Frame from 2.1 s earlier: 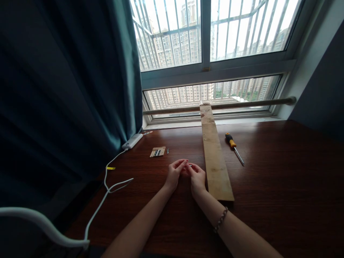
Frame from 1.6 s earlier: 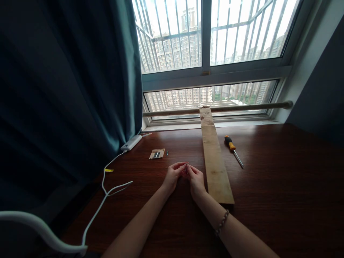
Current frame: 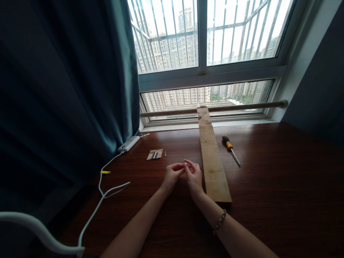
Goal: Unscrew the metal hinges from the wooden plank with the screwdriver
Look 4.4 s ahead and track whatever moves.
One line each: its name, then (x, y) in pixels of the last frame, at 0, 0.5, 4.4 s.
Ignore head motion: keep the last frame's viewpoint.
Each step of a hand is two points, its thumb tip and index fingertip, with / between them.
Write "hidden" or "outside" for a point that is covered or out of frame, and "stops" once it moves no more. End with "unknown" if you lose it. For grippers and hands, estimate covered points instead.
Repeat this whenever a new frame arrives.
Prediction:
long wooden plank: (211, 154) (211, 154) (143, 142)
small metal screw: (184, 166) (173, 162) hidden
left hand: (187, 169)/(186, 166) (173, 162)/(173, 161) (152, 152)/(144, 147)
right hand: (185, 164)/(186, 161) (185, 166)/(187, 166) (242, 157)/(240, 153)

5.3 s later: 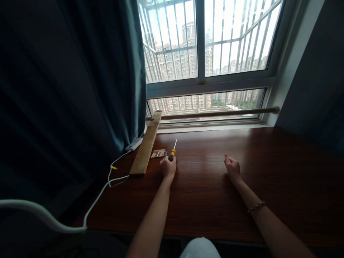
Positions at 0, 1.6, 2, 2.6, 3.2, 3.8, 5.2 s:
left hand: (174, 156)/(171, 159) (199, 157)/(197, 150) (217, 162)/(213, 153) (216, 160)/(218, 161) stops
right hand: (226, 155)/(227, 165) (213, 160)/(211, 156) (204, 172)/(204, 156) (208, 165)/(205, 154) (208, 166)/(204, 157) stops

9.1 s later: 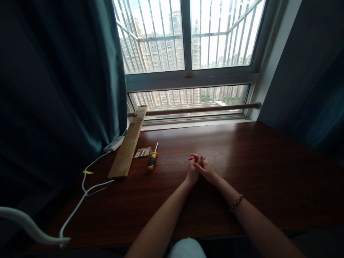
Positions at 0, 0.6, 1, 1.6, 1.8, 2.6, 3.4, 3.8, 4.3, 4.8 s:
yellow and black screwdriver: (154, 156) (154, 156) (154, 156) (154, 156) (154, 155) (159, 149) (203, 152) (223, 150) (241, 153) (244, 154)
left hand: (202, 157)/(205, 160) (201, 157)/(204, 160) (201, 157)/(204, 160) (174, 149)/(172, 146) (160, 154)/(156, 152) (161, 155)/(160, 149) (206, 165)/(204, 156) (206, 168)/(210, 160) (204, 166)/(208, 162) (204, 166)/(208, 163)
right hand: (194, 164)/(191, 155) (194, 164)/(191, 156) (194, 164)/(191, 155) (202, 155)/(205, 147) (201, 155)/(203, 149) (200, 156)/(201, 150) (202, 154)/(201, 156) (221, 153)/(223, 152) (241, 156)/(242, 156) (245, 157)/(245, 157)

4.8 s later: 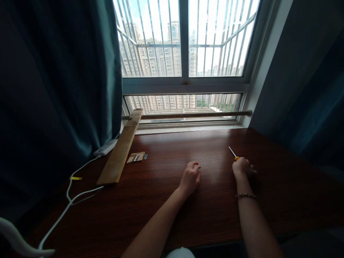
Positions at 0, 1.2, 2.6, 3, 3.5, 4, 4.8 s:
bunch of small metal screws: (145, 156) (145, 156) (150, 156) (151, 156) (156, 158) (165, 157) (193, 159)
left hand: (199, 172)/(203, 168) (198, 171)/(201, 167) (150, 157)/(149, 158) (151, 157)/(150, 158) (156, 157)/(154, 158) (165, 157)/(163, 158) (193, 159)/(190, 160)

